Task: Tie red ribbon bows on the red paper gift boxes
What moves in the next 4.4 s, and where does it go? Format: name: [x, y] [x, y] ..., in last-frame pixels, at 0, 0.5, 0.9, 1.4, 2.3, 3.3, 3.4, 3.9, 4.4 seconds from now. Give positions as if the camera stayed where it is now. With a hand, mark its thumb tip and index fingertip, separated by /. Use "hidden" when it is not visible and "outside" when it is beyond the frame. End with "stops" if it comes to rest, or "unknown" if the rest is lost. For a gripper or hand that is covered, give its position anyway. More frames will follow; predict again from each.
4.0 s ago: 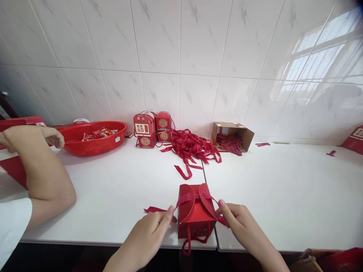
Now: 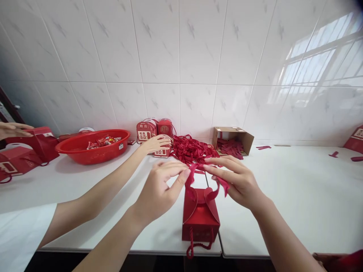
red gift box with red cord handles: [200, 215] [200, 215] [199, 214] [197, 218] [197, 216] [192, 216] [192, 215] [188, 216] [256, 188]
red satin ribbon: [200, 171] [200, 201] [199, 201] [197, 204] [199, 202] [193, 201] [192, 201] [188, 206] [256, 177]
left hand: [189, 172]/[192, 181] [156, 200]/[155, 206] [192, 197]/[184, 199] [185, 221]/[180, 231] [194, 210]/[204, 210] [185, 196]/[179, 207] [183, 197]/[177, 206] [176, 203]/[170, 208] [173, 188]/[170, 173]
right hand: [220, 174]/[204, 168] [248, 192]/[248, 179] [213, 200]/[212, 190] [222, 202]/[219, 207] [206, 207]/[206, 211] [209, 200]/[210, 201] [212, 201]/[211, 198] [209, 213]/[206, 194] [242, 198]/[275, 187]

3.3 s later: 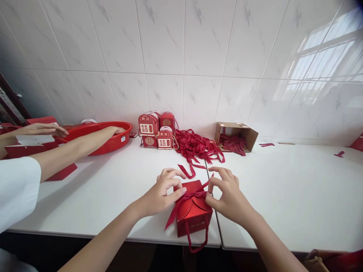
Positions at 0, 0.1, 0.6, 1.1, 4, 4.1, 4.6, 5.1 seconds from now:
red gift box with red cord handles: [193, 209] [193, 208] [189, 208] [258, 184] [353, 164] [353, 164] [353, 164] hidden
red gift box with gold cord handles: [165, 139] [165, 139] [165, 139] [165, 139] [184, 200] [186, 203] [189, 205] [189, 204]
red satin ribbon: [194, 194] [193, 194] [189, 199] [258, 173] [356, 154] [356, 154] [356, 154] hidden
red satin ribbon: hidden hidden hidden hidden [267, 232] [238, 223] [222, 221] [222, 221]
left hand: [186, 189]/[180, 199] [184, 190]/[177, 199] [177, 196]/[171, 201] [174, 181]/[171, 166] [164, 187]/[169, 169] [173, 192]/[181, 179] [190, 197]/[200, 195] [189, 196]/[201, 183]
right hand: [210, 194]/[211, 195] [213, 195]/[212, 192] [210, 206]/[207, 188] [243, 193]/[277, 184] [280, 207]/[281, 217] [234, 197]/[237, 209] [211, 191]/[211, 200] [209, 189]/[210, 199]

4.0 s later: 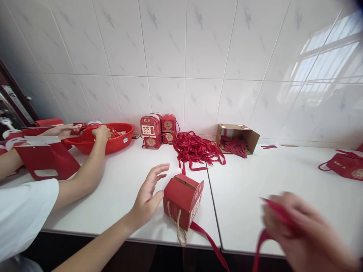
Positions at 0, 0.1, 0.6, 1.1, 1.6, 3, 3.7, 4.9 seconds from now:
red gift box with gold cord handles: [183, 201] [185, 203] [188, 205] [188, 204] [188, 208] [186, 214] [190, 213] [189, 210]
red satin ribbon: [265, 234] [237, 225] [221, 222] [221, 222] [209, 217] [191, 207] [191, 205] [193, 198]
left hand: [164, 187]/[170, 169] [173, 193]/[181, 179] [189, 198]/[200, 196] [189, 197]/[200, 184] [191, 180]/[200, 179] [175, 187]/[172, 178] [167, 179]/[174, 188] [179, 193]/[171, 199]
right hand: [279, 209]/[280, 219] [233, 199]/[236, 211] [211, 192]/[210, 201] [209, 191]/[209, 200] [200, 183]/[196, 175] [180, 183]/[182, 189] [176, 186]/[183, 195] [211, 191]/[224, 198]

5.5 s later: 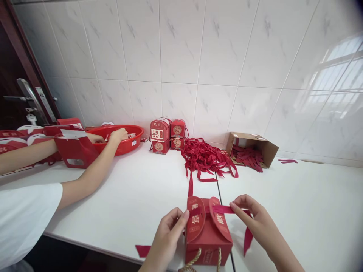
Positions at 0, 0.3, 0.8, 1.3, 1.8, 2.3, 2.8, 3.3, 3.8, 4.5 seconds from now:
red satin ribbon: [210, 209] [207, 207] [207, 206] [207, 204] [208, 206] [212, 210] [212, 211] [223, 166] [207, 176] [206, 207]
left hand: [188, 209]/[183, 227] [175, 223]/[172, 244] [172, 208]/[174, 206] [164, 207]/[164, 207] [156, 207]/[156, 206] [161, 168]/[161, 168] [208, 150]/[211, 148] [227, 170]/[226, 182] [206, 160]/[220, 184] [152, 213]/[152, 218]
right hand: [234, 201]/[236, 207] [234, 230]/[236, 255] [257, 213]/[251, 211] [254, 216]/[258, 212] [250, 214]/[259, 215] [279, 179]/[272, 176] [250, 148]/[244, 150] [233, 161]/[227, 169] [230, 175]/[214, 174] [272, 211]/[273, 202]

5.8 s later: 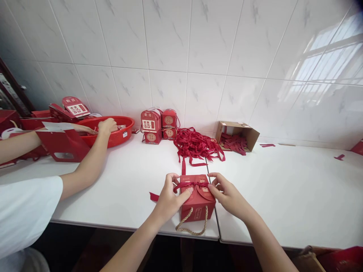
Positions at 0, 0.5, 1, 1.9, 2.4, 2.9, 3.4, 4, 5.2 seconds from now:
red gift box with gold cord handles: [196, 197] [197, 203] [199, 211] [194, 206] [195, 204] [192, 205] [207, 197] [342, 157] hidden
red satin ribbon: [195, 185] [196, 190] [199, 190] [200, 188] [196, 188] [193, 192] [210, 180] [339, 149] hidden
red satin ribbon: [184, 165] [184, 165] [184, 165] [184, 165] [184, 165] [184, 165] [184, 165] [182, 176] hidden
left hand: [190, 186]/[180, 180] [175, 189]/[173, 195] [191, 189]/[197, 197] [194, 190]/[201, 195] [181, 188]/[181, 191] [177, 186]/[171, 191] [170, 190]/[169, 174] [180, 194]/[178, 198] [164, 139]/[154, 133]
right hand: [210, 184]/[207, 177] [220, 192]/[221, 202] [205, 189]/[205, 198] [204, 198]/[203, 201] [215, 193]/[219, 195] [220, 200]/[225, 206] [215, 213]/[225, 179] [229, 201]/[229, 194] unknown

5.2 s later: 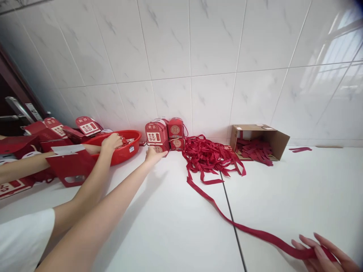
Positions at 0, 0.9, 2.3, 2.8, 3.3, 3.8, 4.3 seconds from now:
red gift box with round gold emblem: [158, 150] [169, 144] [185, 166] [178, 239] outside outside outside
red gift box with double-happiness label: [156, 134] [179, 148] [216, 145] [174, 216] stops
left hand: [170, 151]/[159, 146] [177, 145]/[161, 132] [170, 143]/[164, 143] [163, 214]/[157, 198] [192, 248]/[203, 231] [196, 248]/[206, 227] [208, 243]/[224, 233]

